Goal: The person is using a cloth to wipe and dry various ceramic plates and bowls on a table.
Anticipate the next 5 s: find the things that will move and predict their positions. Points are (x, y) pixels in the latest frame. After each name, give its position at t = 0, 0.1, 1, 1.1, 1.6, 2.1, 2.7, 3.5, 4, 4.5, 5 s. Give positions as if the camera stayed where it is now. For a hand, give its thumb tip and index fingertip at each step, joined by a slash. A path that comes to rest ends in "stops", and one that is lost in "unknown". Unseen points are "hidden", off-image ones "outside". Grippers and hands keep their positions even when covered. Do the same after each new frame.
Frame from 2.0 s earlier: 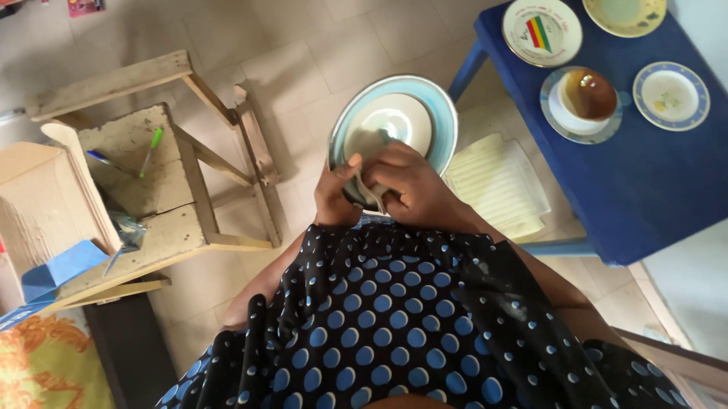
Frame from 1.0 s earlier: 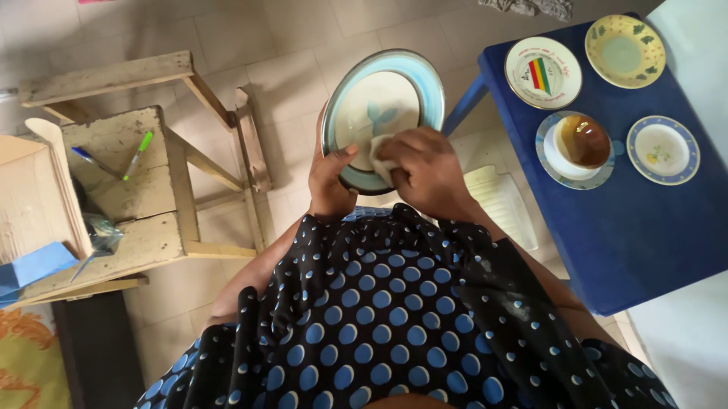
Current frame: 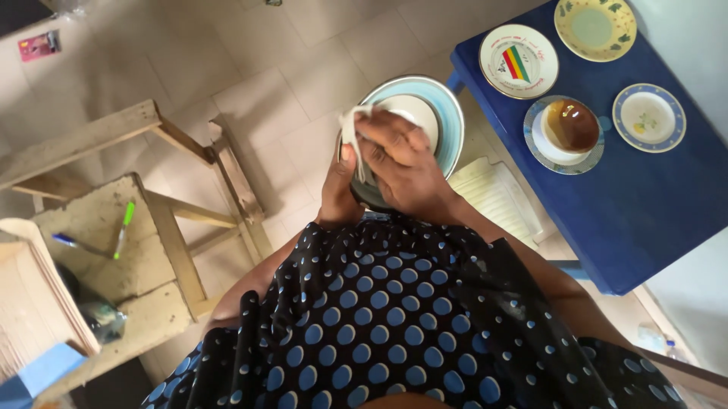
cream ceramic bowl with turquoise rim: (400, 141) (395, 132) (317, 40) (311, 34) (294, 36) (311, 21) outside outside outside outside outside
small off-white wiping cloth: (355, 139) (354, 112) (322, 76) (309, 71) (301, 43) (275, 18) (341, 0) outside outside outside outside
left hand: (340, 149)/(370, 120) (336, 138)/(359, 108) (249, 46)/(292, 27) (242, 40)/(285, 20) (227, 42)/(275, 32) (245, 17)/(287, 9) outside outside outside outside outside
right hand: (367, 157)/(355, 134) (369, 137)/(356, 105) (329, 97)/(321, 70) (317, 92)/(307, 66) (308, 56)/(295, 25) (291, 30)/(267, 11) (350, 5)/(345, 4) outside outside outside outside

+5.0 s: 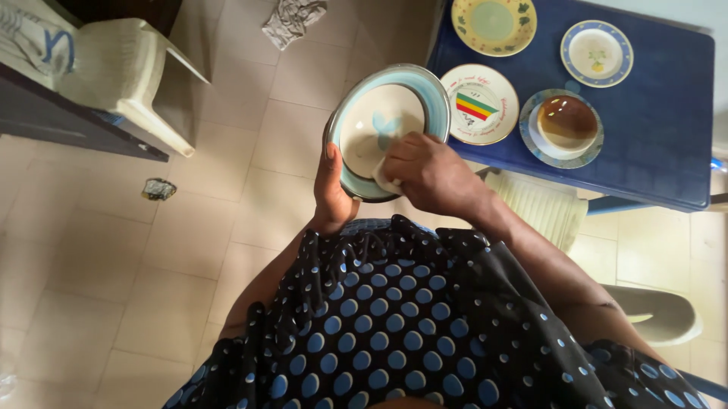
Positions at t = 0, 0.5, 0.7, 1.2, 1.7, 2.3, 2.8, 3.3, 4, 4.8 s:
cream ceramic bowl with turquoise rim: (388, 132) (450, 94) (471, 74) (520, 58) (537, 23) (545, 31) (543, 42) (544, 34) stops
small off-white wiping cloth: (386, 176) (448, 99) (462, 102) (496, 97) (523, 72) outside (510, 40) (517, 66) (554, 20) (509, 55)
left hand: (327, 147)/(353, 121) (399, 106)/(410, 69) (418, 89)/(427, 55) (460, 65)/(489, 48) (474, 9)/(511, 6) (489, 9)/(521, 9) (489, 16)/(524, 24) (488, 11)/(523, 16) (490, 19)/(521, 21) (483, 16)/(517, 19)
right hand: (399, 182)/(391, 178) (463, 110)/(451, 99) (478, 113)/(467, 102) (491, 119)/(500, 102) (523, 95)/(527, 77) (556, 17)/outside (511, 53)/(512, 31) (528, 75)/(522, 65) (554, 41)/(555, 21) (518, 75)/(516, 55)

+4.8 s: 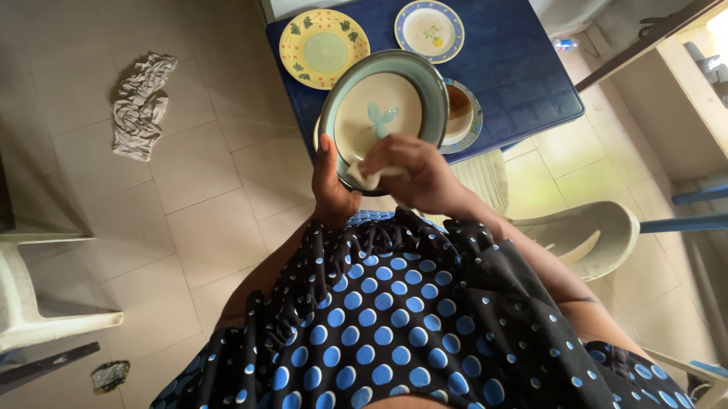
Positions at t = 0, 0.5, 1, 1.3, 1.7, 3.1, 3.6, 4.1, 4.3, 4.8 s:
cream ceramic bowl with turquoise rim: (383, 122) (391, 133) (375, 128) (361, 122) (369, 128) (386, 120) (381, 114) (378, 126) (382, 124) (344, 109)
small off-white wiping cloth: (367, 174) (357, 150) (365, 181) (415, 122) (437, 168) (444, 142) (398, 123) (406, 96) (416, 114) (389, 161)
left hand: (319, 140)/(352, 114) (327, 145)/(362, 123) (309, 146)/(348, 121) (295, 143)/(326, 112) (294, 140)/(325, 112) (402, 178)/(406, 151) (371, 149)/(368, 118) (368, 158)/(381, 143) (366, 161)/(377, 147) (333, 145)/(338, 126)
right hand: (386, 182)/(373, 176) (359, 160)/(353, 149) (378, 188)/(370, 187) (426, 135)/(421, 135) (444, 116)/(422, 98) (460, 88)/(427, 81) (394, 149)/(397, 126) (409, 109)/(404, 78) (428, 104)/(414, 79) (394, 136)/(380, 118)

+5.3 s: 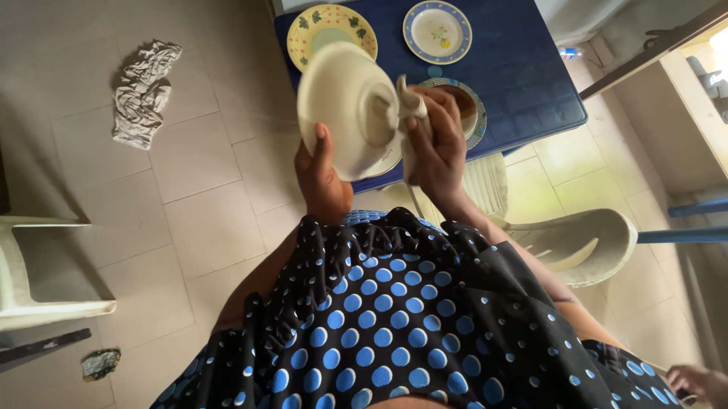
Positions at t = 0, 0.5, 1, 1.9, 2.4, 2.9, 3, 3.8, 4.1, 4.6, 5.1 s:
cream ceramic bowl with turquoise rim: (348, 110) (357, 115) (354, 109) (351, 112) (359, 112) (365, 117) (365, 115) (364, 110) (373, 117) (373, 116) (349, 104)
small off-white wiping cloth: (409, 110) (381, 116) (387, 118) (364, 164) (420, 137) (420, 108) (400, 109) (347, 143) (363, 112) (418, 117) (399, 164)
left hand: (317, 129)/(330, 107) (304, 128)/(338, 104) (299, 124)/(330, 100) (286, 117)/(328, 93) (286, 112)/(327, 89) (296, 114)/(340, 93) (298, 117)/(337, 95) (307, 128)/(345, 113) (331, 143)/(351, 151) (332, 143)/(346, 163) (307, 135)/(335, 121)
right hand: (411, 121)/(408, 96) (377, 149)/(375, 112) (392, 136)/(385, 111) (377, 182)/(356, 178) (427, 142)/(423, 140) (429, 124)/(423, 109) (408, 125)/(405, 112) (371, 161)/(358, 151) (378, 131)/(369, 124) (426, 92)/(415, 83) (405, 130)/(400, 124)

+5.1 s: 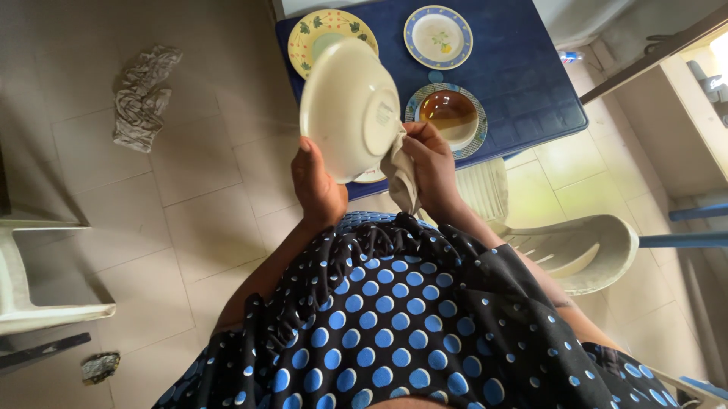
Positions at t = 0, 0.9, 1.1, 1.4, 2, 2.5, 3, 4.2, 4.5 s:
cream ceramic bowl with turquoise rim: (349, 110) (343, 117) (341, 116) (360, 124) (391, 116) (370, 118) (384, 135) (391, 133) (370, 122)
small off-white wiping cloth: (399, 170) (372, 156) (401, 177) (426, 148) (436, 173) (376, 187) (405, 135) (364, 141) (368, 152)
left hand: (308, 142)/(335, 127) (285, 132)/(322, 107) (276, 128)/(312, 99) (289, 131)/(328, 107) (308, 125)/(329, 101) (346, 163)/(345, 131) (352, 178)/(353, 144) (354, 181)/(360, 176) (341, 175)/(349, 165)
right hand: (406, 136)/(400, 130) (378, 171)/(368, 172) (395, 154)/(398, 150) (433, 112)/(436, 103) (425, 149)/(421, 124) (372, 202)/(362, 176) (416, 126)/(411, 99) (362, 152)/(349, 136) (372, 168)/(363, 157)

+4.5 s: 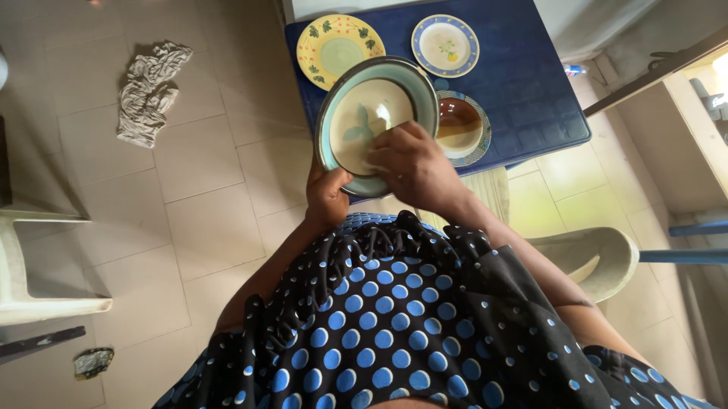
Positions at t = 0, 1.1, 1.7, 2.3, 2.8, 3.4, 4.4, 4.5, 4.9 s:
cream ceramic bowl with turquoise rim: (377, 126) (381, 130) (376, 132) (394, 145) (395, 148) (389, 141) (367, 133) (361, 131) (342, 122)
small off-white wiping cloth: (374, 156) (384, 144) (377, 175) (388, 110) (379, 103) (389, 120) (372, 126) (362, 148) (336, 178)
left hand: (346, 178)/(354, 168) (351, 174)/(353, 159) (351, 174)/(351, 165) (365, 178)/(357, 142) (362, 189)/(355, 128) (364, 179)/(356, 144) (337, 169)/(327, 116) (334, 168)/(324, 123) (313, 154)/(302, 108)
right hand: (377, 172)/(369, 160) (378, 153)/(380, 132) (366, 188)/(357, 177) (379, 112)/(387, 92) (372, 108)/(375, 101) (385, 122)/(392, 112) (375, 136)/(367, 126) (367, 153)/(361, 143) (332, 192)/(324, 185)

